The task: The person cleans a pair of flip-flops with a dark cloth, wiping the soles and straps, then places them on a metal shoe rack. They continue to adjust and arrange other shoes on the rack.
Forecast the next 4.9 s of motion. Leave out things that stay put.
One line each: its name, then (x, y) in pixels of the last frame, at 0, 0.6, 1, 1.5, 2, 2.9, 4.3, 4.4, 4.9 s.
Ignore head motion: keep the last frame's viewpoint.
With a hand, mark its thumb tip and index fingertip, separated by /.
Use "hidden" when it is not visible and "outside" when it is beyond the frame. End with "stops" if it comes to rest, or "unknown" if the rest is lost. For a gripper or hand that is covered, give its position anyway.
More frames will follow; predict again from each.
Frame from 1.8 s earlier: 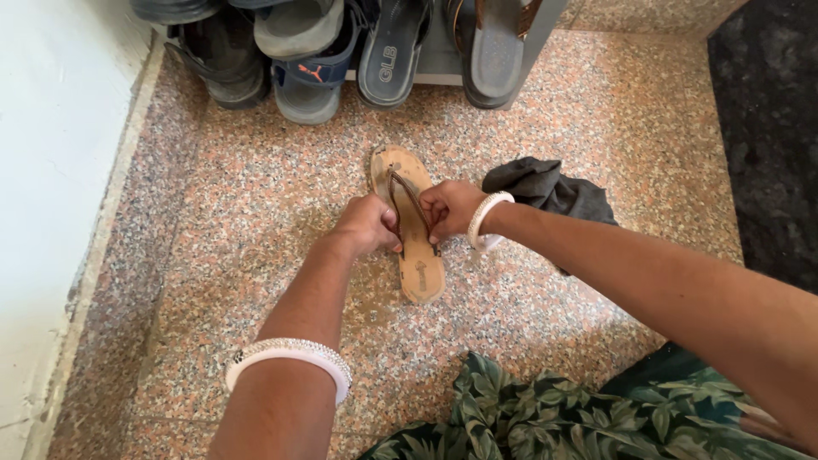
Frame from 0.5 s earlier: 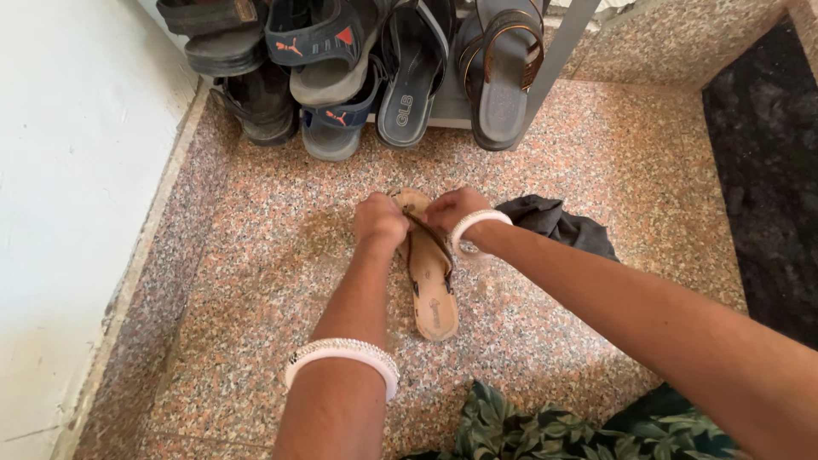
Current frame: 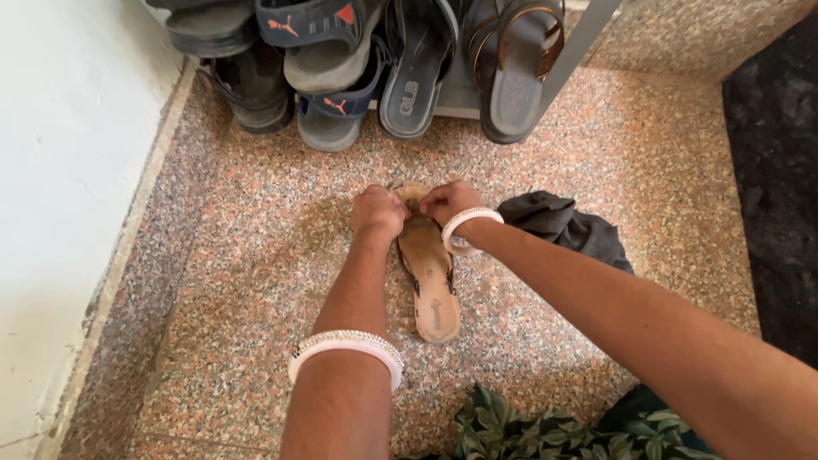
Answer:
tan flip-flop with brown straps: (427, 263) (420, 253) (418, 253) (420, 227) (428, 229) (397, 227) outside hidden outside
left hand: (401, 210)/(395, 207) (396, 200)/(401, 199) (390, 240)/(389, 229) (400, 240)/(381, 238) (403, 237)/(407, 231) (384, 247)/(380, 248) unknown
right hand: (425, 209)/(424, 206) (438, 205)/(430, 198) (437, 237)/(446, 233) (444, 232)/(449, 222) (449, 228)/(458, 226) (420, 243)/(431, 234) outside outside outside

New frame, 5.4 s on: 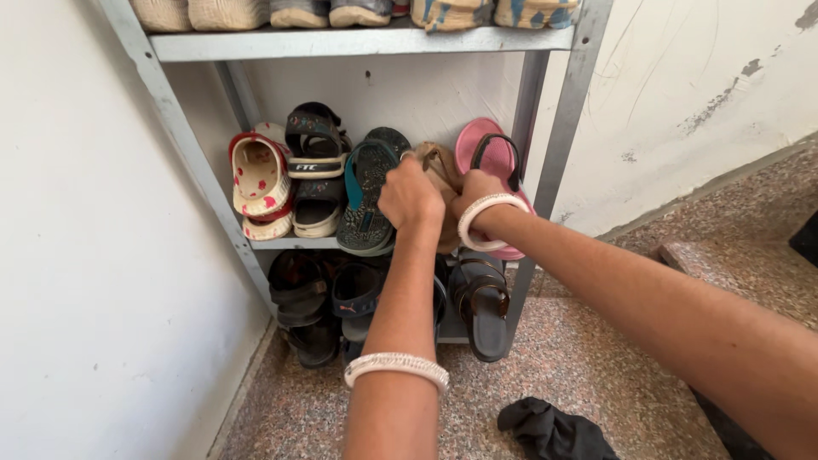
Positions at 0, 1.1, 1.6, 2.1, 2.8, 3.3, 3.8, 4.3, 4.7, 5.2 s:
dark flip-flops with teal straps: (369, 192) (369, 192) (375, 188) (377, 182) (375, 181) (384, 182) (397, 190) stops
pink flip-flops with black straps: (492, 166) (492, 166) (492, 166) (492, 166) (492, 166) (492, 166) (504, 180) (510, 186) (507, 188) (495, 174)
left hand: (419, 176)/(415, 169) (413, 219)/(428, 201) (396, 254)/(402, 196) (392, 235)/(405, 188) (395, 241)/(403, 191) (411, 261)/(411, 201) (503, 230)/(483, 206) (491, 246)/(487, 193) (484, 258)/(488, 202) (405, 262)/(379, 205)
right hand: (450, 197)/(457, 195) (449, 237)/(427, 203) (444, 247)/(425, 205) (445, 234)/(426, 203) (444, 233)/(431, 198) (450, 262)/(439, 204) (524, 250)/(523, 215) (520, 264)/(510, 225) (522, 261)/(507, 220) (432, 272)/(416, 223)

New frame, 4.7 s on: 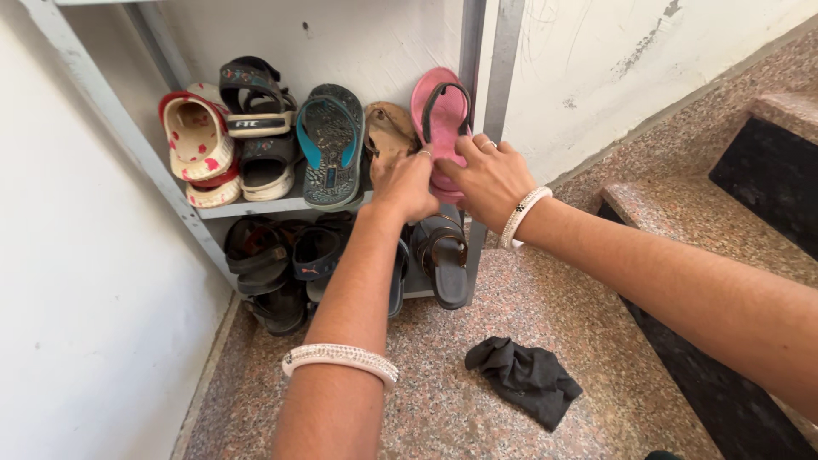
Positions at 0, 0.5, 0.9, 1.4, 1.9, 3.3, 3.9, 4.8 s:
dark cloth: (524, 377) (524, 377) (524, 377) (524, 377) (524, 377) (524, 377) (527, 370) (530, 361)
dark flip-flops with teal straps: (331, 146) (331, 146) (319, 138) (326, 182) stops
pink flip-flops with black straps: (442, 133) (461, 166) stops
black GLB flip-flop: (400, 271) (400, 271) (400, 271) (400, 271) (400, 271) (385, 241) (392, 250) (392, 250)
black FTC sandals: (261, 126) (261, 126) (261, 126) (241, 111) (233, 107) (266, 185) stops
left hand: (429, 208)/(428, 151) (350, 222)/(314, 165) (325, 217)/(302, 172) (263, 202)/(245, 165) (269, 189)/(251, 165) (343, 293)/(306, 264) (345, 309)/(303, 316) (505, 357)/(478, 310)
right hand: (465, 205)/(445, 165) (376, 227)/(353, 179) (324, 208)/(312, 185) (248, 122)/(241, 97) (243, 127)/(232, 85) (366, 295)/(374, 251) (359, 302)/(359, 283) (501, 332)/(498, 316)

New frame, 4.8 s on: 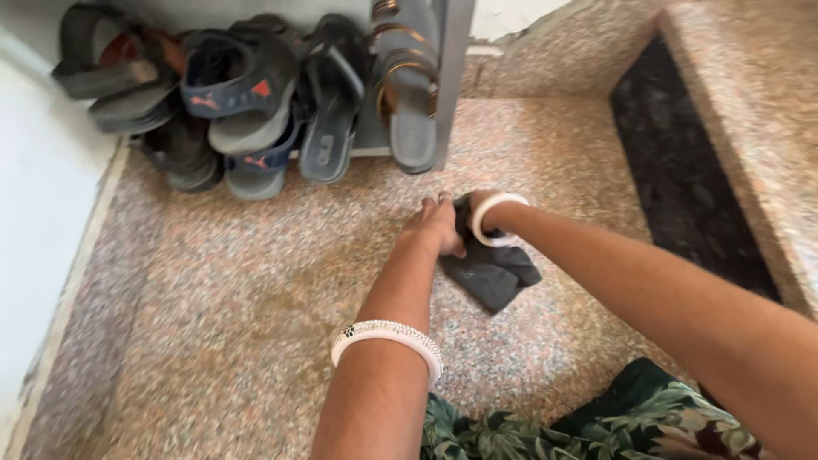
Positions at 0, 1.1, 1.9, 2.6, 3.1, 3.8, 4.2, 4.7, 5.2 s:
dark cloth: (489, 266) outside (152, 392) stops
left hand: (462, 259)/(441, 201) (145, 371)/(140, 347) (403, 154)/(394, 145) (348, 164)/(330, 147) (343, 179)/(319, 169) (361, 164)/(320, 151) (352, 153)/(320, 147) (354, 155)/(329, 159) (366, 164)/(327, 135)
right hand: (467, 230)/(467, 212) (189, 327)/(177, 330) (433, 160)/(438, 168) (397, 162)/(401, 122) (352, 172)/(373, 149) (364, 158)/(378, 140) (357, 152)/(377, 143) (353, 149)/(375, 139) (385, 137)/(372, 103)

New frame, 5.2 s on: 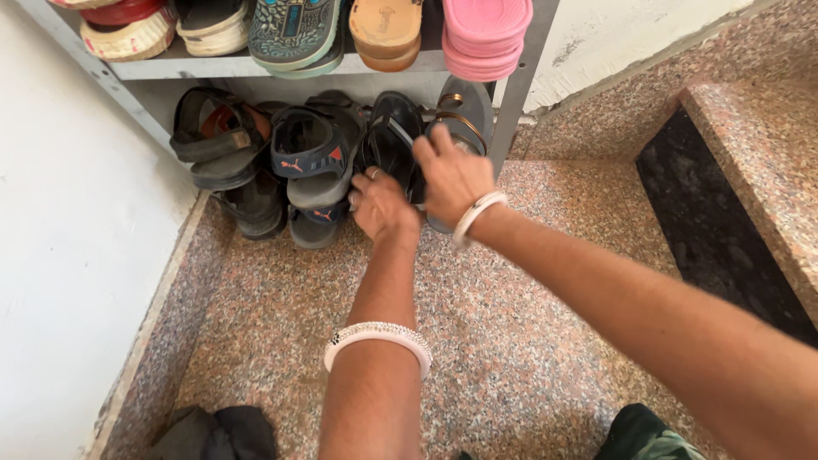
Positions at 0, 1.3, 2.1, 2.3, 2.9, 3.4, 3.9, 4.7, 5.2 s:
grey sandal with copper straps: (464, 134) (446, 149) (439, 137) (437, 136) (453, 129) (465, 131) (461, 126) (401, 146) (401, 146)
navy Puma sandal: (314, 153) (314, 153) (314, 153) (314, 153) (314, 153) (314, 153) (314, 153) (289, 170) (305, 162)
left hand: (410, 208)/(374, 180) (435, 198)/(431, 182) (422, 192)/(417, 188) (431, 203)/(422, 196) (442, 193)/(431, 181) (448, 187)/(435, 165) (433, 184)/(429, 173) (348, 226)/(282, 225) (351, 209)/(286, 222)
right hand: (436, 186)/(425, 155) (460, 151)/(473, 137) (446, 228)/(440, 190) (452, 234)/(429, 181) (447, 221)/(445, 161) (465, 199)/(454, 159) (451, 197)/(444, 172) (333, 204)/(289, 160) (329, 182)/(313, 156)

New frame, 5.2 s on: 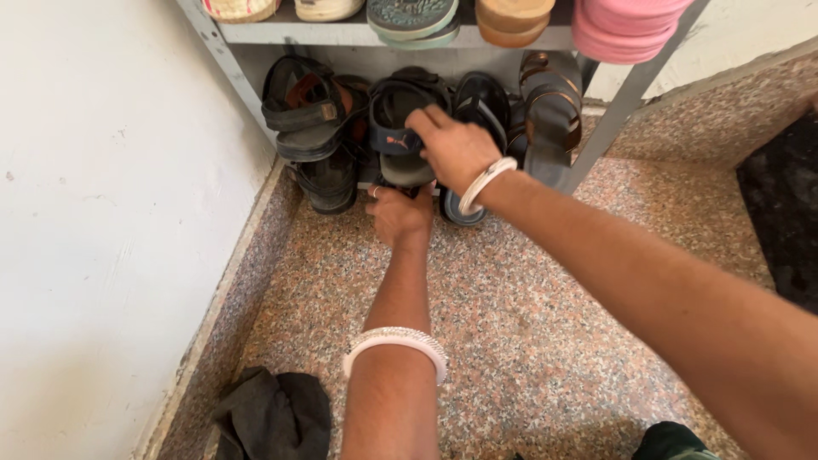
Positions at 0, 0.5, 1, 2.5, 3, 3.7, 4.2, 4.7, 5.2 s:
tan flip-flop with brown straps: (514, 13) (514, 13) (514, 13) (514, 13) (514, 13) outside outside outside outside
dark flip-flops with teal straps: (413, 18) (413, 18) (413, 18) (413, 18) (413, 18) (413, 18) outside outside outside
pink flip-flops with black straps: (629, 27) (629, 27) (629, 27) (629, 27) (629, 27) (629, 27) (629, 27) (629, 27) outside
navy Puma sandal: (406, 130) (393, 96) stops
navy Puma sandal: (404, 192) (385, 172) (385, 172) (385, 172) (385, 172) (385, 172) (385, 172) hidden hidden
black FTC sandals: (329, 9) (329, 9) (329, 9) outside outside outside outside outside outside
black strapped sandals: (313, 133) (313, 127) (316, 102) hidden hidden (307, 112) stops
left hand: (435, 183)/(366, 190) (346, 200)/(311, 173) (346, 168)/(325, 156) outside outside outside outside outside (532, 30)/outside
right hand: (425, 154)/(414, 125) (382, 164)/(343, 133) (351, 140)/(300, 88) outside outside outside (406, 32)/outside (482, 31)/outside (603, 64)/outside

